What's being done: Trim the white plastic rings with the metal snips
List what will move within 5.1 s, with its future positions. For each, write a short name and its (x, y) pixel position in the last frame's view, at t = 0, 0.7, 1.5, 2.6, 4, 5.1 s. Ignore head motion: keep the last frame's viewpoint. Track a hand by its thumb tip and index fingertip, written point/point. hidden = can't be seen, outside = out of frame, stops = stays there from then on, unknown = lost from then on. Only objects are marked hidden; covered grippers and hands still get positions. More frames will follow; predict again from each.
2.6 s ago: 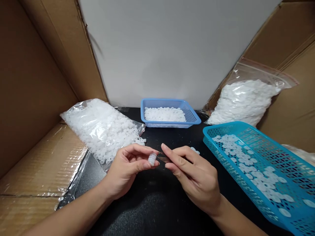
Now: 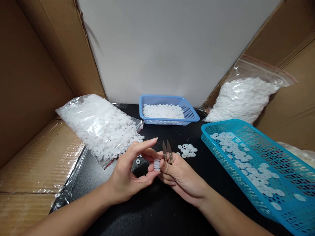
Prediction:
metal thread snips: (168, 153) (164, 151) hidden (166, 143) (165, 152) (163, 161)
stack of white plastic rings: (157, 165) (153, 160) hidden (149, 148) (151, 155) (146, 161)
left hand: (156, 171)/(157, 139) (151, 162)/(155, 133) (133, 156)/(135, 156) (147, 151)/(143, 154) (145, 139)/(148, 142) (147, 155)/(151, 138)
right hand: (155, 160)/(153, 169) (151, 155)/(147, 160) (140, 147)/(141, 146) (148, 149)/(152, 147) (145, 162)/(149, 152) (142, 167)/(144, 156)

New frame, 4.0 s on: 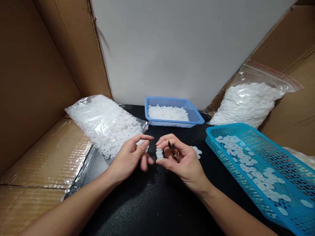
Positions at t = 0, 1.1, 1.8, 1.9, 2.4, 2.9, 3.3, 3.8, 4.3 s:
metal thread snips: (174, 151) (172, 160) (172, 160) (171, 160) (171, 161) (170, 162) (170, 158) (171, 158) (168, 148)
stack of white plastic rings: (159, 153) (155, 159) (158, 161) (158, 162) (156, 163) (157, 158) (158, 155) (157, 161) (153, 152)
left hand: (154, 138)/(155, 142) (157, 153)/(159, 137) (161, 159)/(165, 138) (162, 159)/(165, 140) (162, 162)/(160, 145) (166, 161)/(160, 147) (164, 162)/(161, 144) (157, 153)/(157, 156) (157, 156)/(155, 144)
right hand: (154, 160)/(158, 151) (151, 165)/(153, 155) (152, 167)/(156, 158) (151, 168)/(156, 158) (152, 169)/(155, 159) (158, 159)/(152, 155) (157, 157)/(156, 154) (155, 167)/(153, 157) (167, 154)/(160, 131)

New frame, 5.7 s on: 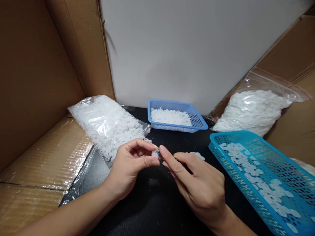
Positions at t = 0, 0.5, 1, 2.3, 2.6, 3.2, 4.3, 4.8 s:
metal thread snips: (164, 159) (164, 160) (163, 155) (180, 145) (184, 156) (177, 155) (171, 165) (171, 166)
stack of white plastic rings: (155, 155) (156, 156) (155, 154) (159, 158) (162, 162) (160, 157) (160, 160) (160, 160)
left hand: (165, 160)/(155, 150) (167, 161)/(155, 151) (165, 162)/(153, 148) (167, 168)/(158, 150) (170, 170)/(165, 155) (166, 168)/(160, 158) (166, 167)/(159, 161) (167, 166)/(161, 162)
right hand: (169, 162)/(159, 146) (171, 162)/(160, 143) (170, 160)/(160, 143) (180, 149)/(171, 136) (169, 152)/(169, 157) (177, 159)/(168, 137) (177, 163)/(161, 151) (179, 164)/(163, 154)

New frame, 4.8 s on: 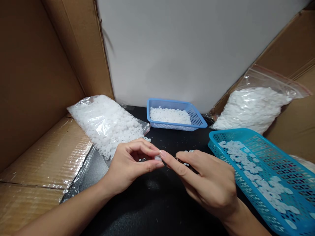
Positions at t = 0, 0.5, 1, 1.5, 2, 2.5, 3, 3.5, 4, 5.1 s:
metal thread snips: (168, 164) (181, 141) (186, 155) (184, 144) (179, 149) (179, 148) (184, 156) (178, 164) (178, 162) (169, 152)
stack of white plastic rings: (158, 159) (158, 156) (159, 156) (160, 159) (162, 162) (163, 161) (156, 154) (158, 155) (163, 157) (155, 150)
left hand: (165, 164)/(159, 160) (164, 164)/(159, 140) (164, 165)/(161, 144) (168, 167)/(164, 147) (165, 169)/(164, 151) (167, 168)/(166, 167) (159, 151)/(156, 149) (163, 152)/(163, 153) (169, 174)/(164, 148) (160, 153)/(158, 146)
right hand: (176, 162)/(161, 153) (180, 142)/(171, 127) (169, 151)/(179, 161) (169, 143)/(170, 145) (163, 156)/(166, 155) (167, 153)/(168, 154) (159, 157)/(168, 157) (157, 159)/(156, 148) (158, 161)/(163, 154) (172, 154)/(168, 135)

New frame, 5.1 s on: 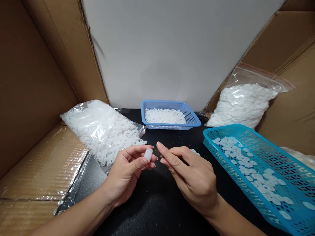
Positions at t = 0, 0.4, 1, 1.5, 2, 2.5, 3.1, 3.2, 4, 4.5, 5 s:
metal thread snips: (161, 155) (160, 157) (158, 158) (160, 163) (184, 149) (180, 153) (164, 156) (162, 157) (158, 162) (158, 163) (184, 151)
stack of white plastic rings: (148, 155) (148, 156) (150, 159) (150, 160) (152, 160) (153, 160) (151, 159) (150, 158) (150, 160) stops
left hand: (152, 157)/(151, 149) (153, 159)/(152, 151) (154, 162)/(152, 155) (155, 161)/(152, 156) (160, 167)/(154, 155) (160, 168)/(154, 155) (158, 165)/(153, 153) (158, 164)/(152, 152) (158, 165)/(153, 155) stops
right hand: (166, 157)/(158, 139) (165, 158)/(155, 141) (166, 159)/(153, 148) (167, 160)/(154, 149) (169, 145)/(168, 151) (166, 149)/(164, 153) (167, 158)/(159, 141) (168, 159)/(158, 145) (165, 160)/(152, 153) (165, 161)/(152, 153) (170, 146)/(170, 157)

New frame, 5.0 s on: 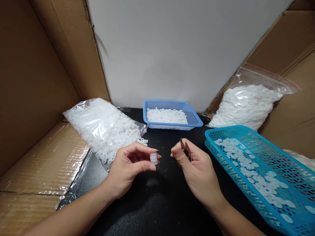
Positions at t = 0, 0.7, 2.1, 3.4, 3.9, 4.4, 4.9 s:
metal thread snips: (186, 150) (172, 155) (171, 154) (172, 155) (169, 154) (166, 153) hidden
stack of white plastic rings: (154, 159) (161, 165) (161, 167) (160, 166) (159, 165) (157, 163) hidden
left hand: (160, 165)/(154, 153) (162, 170)/(166, 159) (164, 171)/(165, 163) (162, 170)/(163, 162) (162, 166)/(159, 162) (159, 164)/(158, 161) (138, 137)/(140, 143)
right hand: (171, 144)/(172, 156) (160, 159)/(158, 172) (164, 159)/(159, 158) (163, 158)/(156, 171) (161, 155)/(155, 171) (157, 152)/(150, 169) (163, 103)/(165, 101)

